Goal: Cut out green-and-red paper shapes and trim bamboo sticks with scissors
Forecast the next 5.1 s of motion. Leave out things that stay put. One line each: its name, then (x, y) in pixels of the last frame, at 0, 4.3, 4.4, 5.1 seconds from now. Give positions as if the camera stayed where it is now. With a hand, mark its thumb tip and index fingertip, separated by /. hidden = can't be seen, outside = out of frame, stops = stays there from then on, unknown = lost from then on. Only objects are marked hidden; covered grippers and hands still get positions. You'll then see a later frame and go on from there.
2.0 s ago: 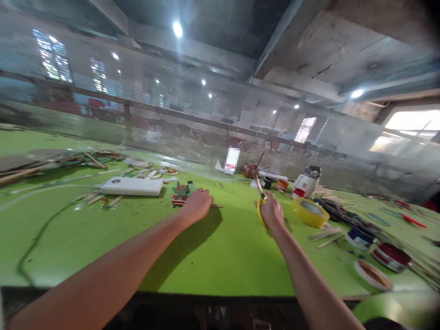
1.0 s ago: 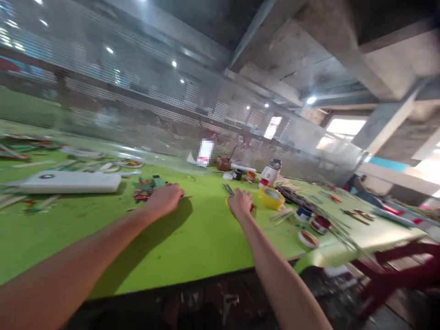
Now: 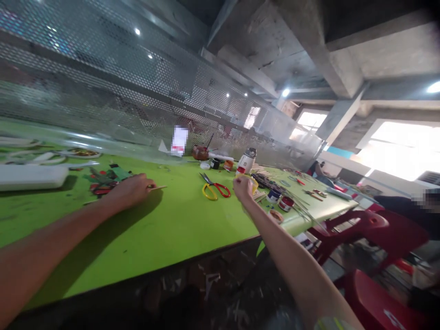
thin bamboo stick: (143, 192) hidden hidden (134, 184)

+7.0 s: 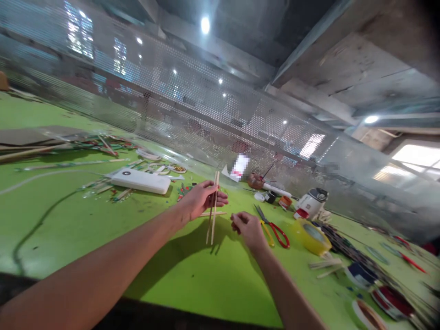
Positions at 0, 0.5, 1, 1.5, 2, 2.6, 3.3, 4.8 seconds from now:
scissors with yellow and red handles: (267, 225) (266, 225) (268, 222) (250, 205) (253, 212) (251, 219) stops
thin bamboo stick: (211, 208) (212, 212) (208, 210) (207, 213) (209, 218) (211, 219) (212, 214) (217, 201)
thin bamboo stick: (214, 209) (218, 212) (213, 210) (209, 213) (213, 219) (216, 221) (234, 220) hidden
left hand: (219, 188)/(219, 188) (221, 190)/(221, 190) (218, 191)/(218, 190) (221, 195)/(220, 194) (222, 196)/(220, 195) (222, 197)/(221, 196) (220, 195)/(220, 195) (231, 201)/(230, 206)
right hand: (233, 215)/(231, 222) (267, 228)/(265, 222) (266, 224)/(266, 214) (239, 209)/(239, 202) (244, 207)/(242, 207) (251, 220)/(252, 214) (231, 227)/(233, 239) (257, 237)/(253, 221)

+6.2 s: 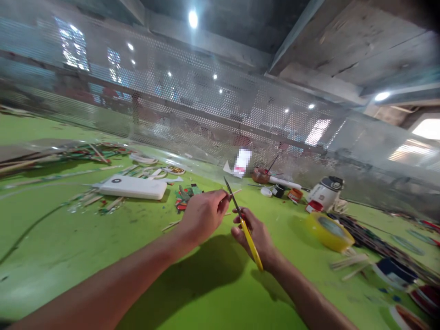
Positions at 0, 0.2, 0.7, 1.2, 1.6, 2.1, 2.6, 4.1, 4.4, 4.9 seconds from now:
scissors with yellow and red handles: (243, 221) (245, 222) (250, 226) stops
left hand: (227, 202)/(226, 207) (230, 203)/(229, 210) (232, 207)/(233, 212) (233, 209)/(235, 211) (232, 207)/(231, 211) (229, 207)/(228, 209) (232, 207)/(228, 215) (232, 205)/(231, 208) (230, 206)/(231, 209) (231, 208)/(231, 212)
right hand: (232, 228)/(234, 216) (233, 226)/(235, 218) (238, 224)/(239, 227) (244, 227)/(239, 227) (245, 228)/(239, 230) (242, 224)/(235, 216) (246, 228)/(238, 228) (244, 225)/(238, 223) (242, 224)/(236, 219) (244, 225)/(238, 225)

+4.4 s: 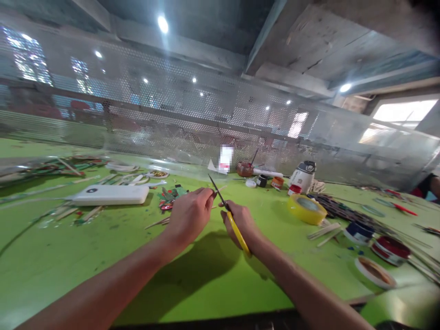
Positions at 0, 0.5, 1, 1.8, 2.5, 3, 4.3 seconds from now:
scissors with yellow and red handles: (228, 213) (229, 213) (230, 211) (231, 213) (230, 210) (230, 210) (246, 201)
right hand: (225, 214)/(220, 211) (226, 214)/(221, 216) (228, 214)/(223, 216) (230, 215)/(224, 216) (230, 213)/(226, 212) (229, 214)/(222, 208) (239, 202)/(247, 203)

